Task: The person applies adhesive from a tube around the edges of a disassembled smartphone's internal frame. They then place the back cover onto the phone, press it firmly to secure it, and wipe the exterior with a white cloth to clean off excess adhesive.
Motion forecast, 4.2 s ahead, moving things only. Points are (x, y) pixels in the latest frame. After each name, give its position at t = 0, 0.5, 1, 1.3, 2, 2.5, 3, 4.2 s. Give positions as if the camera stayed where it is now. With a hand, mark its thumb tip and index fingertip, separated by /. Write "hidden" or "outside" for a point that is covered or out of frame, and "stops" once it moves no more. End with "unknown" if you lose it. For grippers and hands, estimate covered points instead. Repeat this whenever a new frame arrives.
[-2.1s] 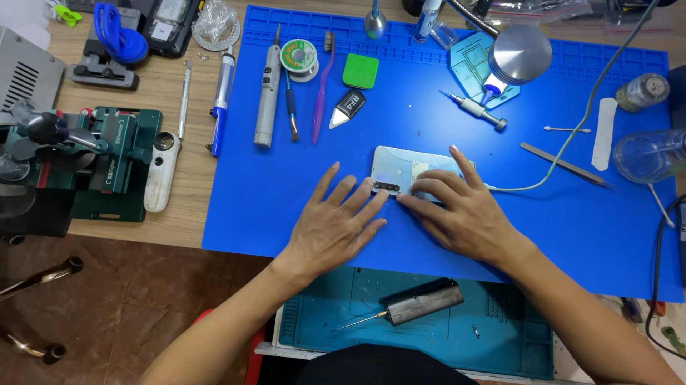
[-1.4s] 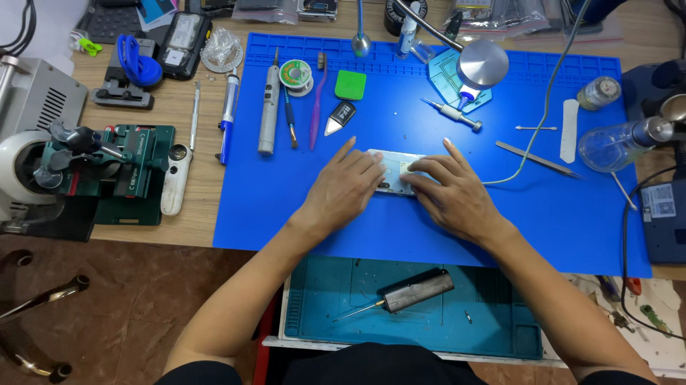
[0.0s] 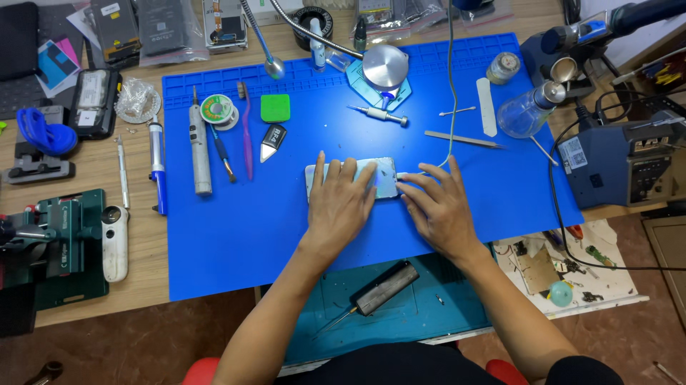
left hand: (374, 187)/(370, 170) (381, 186)/(372, 166) (371, 181)/(360, 166) (369, 184)/(360, 167) (348, 186)/(348, 179) (350, 186)/(345, 182) (356, 187)/(346, 182) (419, 253)/(430, 234)
right hand: (402, 194)/(396, 186) (392, 180)/(389, 176) (371, 175)/(367, 158) (372, 178)/(368, 159) (370, 195)/(360, 184) (362, 214)/(360, 193) (399, 231)/(398, 217) (466, 218)/(471, 197)

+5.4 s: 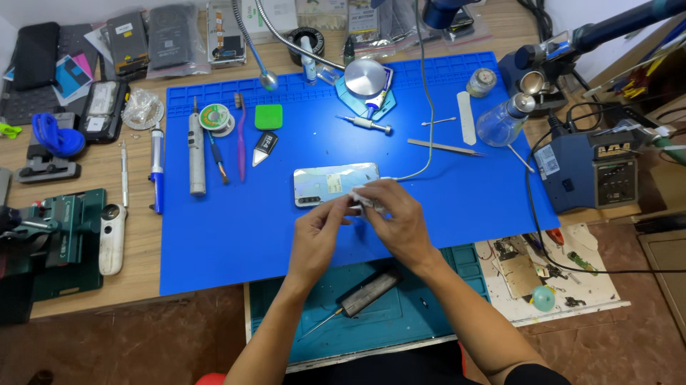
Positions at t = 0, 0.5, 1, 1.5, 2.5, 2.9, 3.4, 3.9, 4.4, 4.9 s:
white cloth: (359, 200) (481, 135) (515, 114) (513, 115) (319, 174) (329, 173) (362, 177) (374, 195) (359, 215) (337, 218)
left hand: (344, 199)/(356, 190) (330, 206)/(343, 193) (318, 206)/(330, 197) (340, 197)/(344, 181) (367, 212)/(347, 194) (368, 213)/(346, 189) (364, 204)/(346, 188) (340, 190)/(346, 179) (313, 186)/(334, 172) (310, 189)/(333, 176)
right hand: (361, 202)/(352, 190) (492, 122)/(492, 113) (523, 100)/(525, 94) (525, 99)/(523, 91) (299, 171)/(300, 167) (325, 168)/(324, 165) (355, 168)/(354, 161) (375, 181)/(368, 180) (359, 206)/(350, 203) (332, 206)/(323, 207)

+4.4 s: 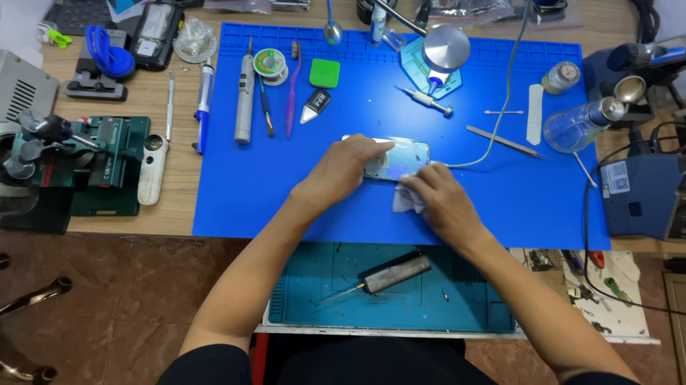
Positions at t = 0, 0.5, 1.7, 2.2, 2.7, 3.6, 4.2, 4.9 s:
white cloth: (407, 197) (385, 195) (423, 198) (373, 147) (347, 160) (350, 151) (414, 160) (423, 192)
left hand: (366, 157)/(392, 146) (362, 159)/(390, 151) (414, 203)/(405, 169) (428, 216)/(403, 173) (426, 216)/(402, 180) (428, 216)/(399, 178) (428, 214)/(402, 170) (364, 156)/(367, 150)
right hand: (410, 187)/(401, 182) (382, 182)/(373, 181) (424, 176)/(411, 175) (374, 136)/(366, 141) (342, 159)/(341, 161) (347, 143)/(342, 147) (408, 143)/(396, 140) (421, 183)/(410, 176)

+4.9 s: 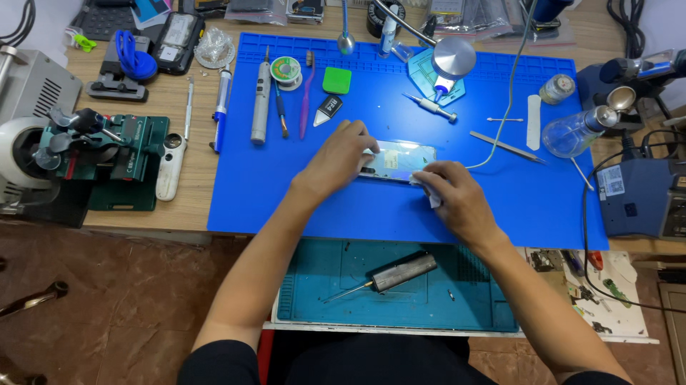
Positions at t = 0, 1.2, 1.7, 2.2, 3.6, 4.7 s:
white cloth: (429, 190) (428, 197) (457, 193) (375, 161) (364, 150) (432, 181)
left hand: (371, 157)/(375, 152) (364, 160)/(379, 145) (407, 179)/(409, 149) (434, 215)/(416, 180) (438, 211)/(414, 176) (375, 153)/(382, 144)
right hand: (427, 181)/(417, 174) (433, 185)/(419, 182) (457, 175)/(449, 168) (373, 148)/(368, 155) (365, 135)/(358, 146) (431, 178)/(425, 169)

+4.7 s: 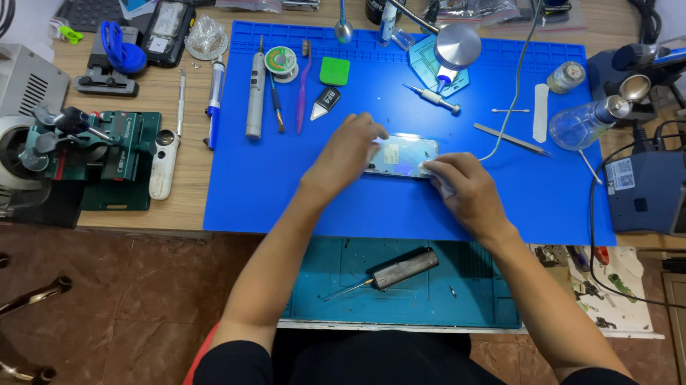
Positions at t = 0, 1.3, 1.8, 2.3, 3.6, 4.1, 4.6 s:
light blue smartphone: (396, 156) (396, 156) (394, 156) (395, 172) (393, 172) (395, 183) (389, 173)
white cloth: (434, 176) (451, 192) (435, 125) (463, 187) (408, 161) (399, 187) (412, 143)
left hand: (375, 147)/(383, 138) (372, 151)/(380, 137) (385, 169)/(379, 132) (401, 171)/(391, 171) (400, 192)/(391, 141) (404, 205)/(405, 151) (391, 192)/(382, 143)
right hand: (433, 173)/(427, 164) (454, 182)/(442, 177) (443, 109)/(427, 105) (490, 162)/(483, 149) (421, 157)/(407, 151) (401, 172)/(388, 170) (422, 127)/(404, 123)

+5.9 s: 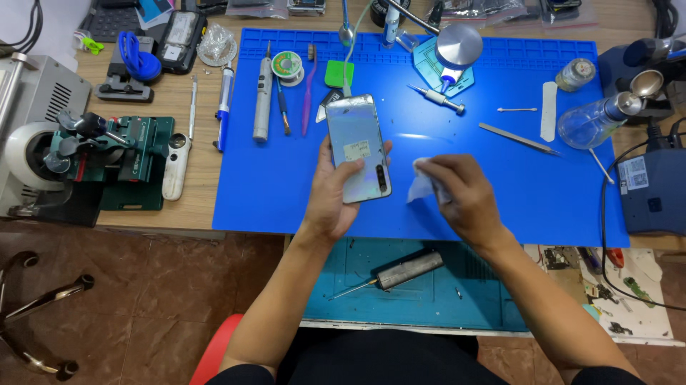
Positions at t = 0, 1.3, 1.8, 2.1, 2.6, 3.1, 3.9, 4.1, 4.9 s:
light blue smartphone: (358, 149) (363, 188) (359, 194) (356, 193) (358, 193) (350, 189) (349, 160) (354, 160) (366, 155)
white cloth: (423, 183) (381, 197) (389, 173) (390, 172) (373, 180) (369, 173) (377, 204) (377, 212) (357, 218)
left hand: (364, 160)/(342, 123) (369, 170)/(364, 139) (373, 177)/(362, 137) (368, 176)/(356, 135) (371, 174)/(359, 137) (369, 172)/(356, 134) (353, 157)/(358, 131) (359, 155)/(358, 129) (319, 142)/(364, 115)
right hand: (435, 169)/(420, 161) (397, 200)/(377, 198) (401, 186)/(381, 184) (392, 196)/(375, 198) (397, 180)/(373, 176) (387, 171)/(368, 171) (394, 191)/(378, 178) (380, 208)/(358, 199) (367, 218)/(348, 211)

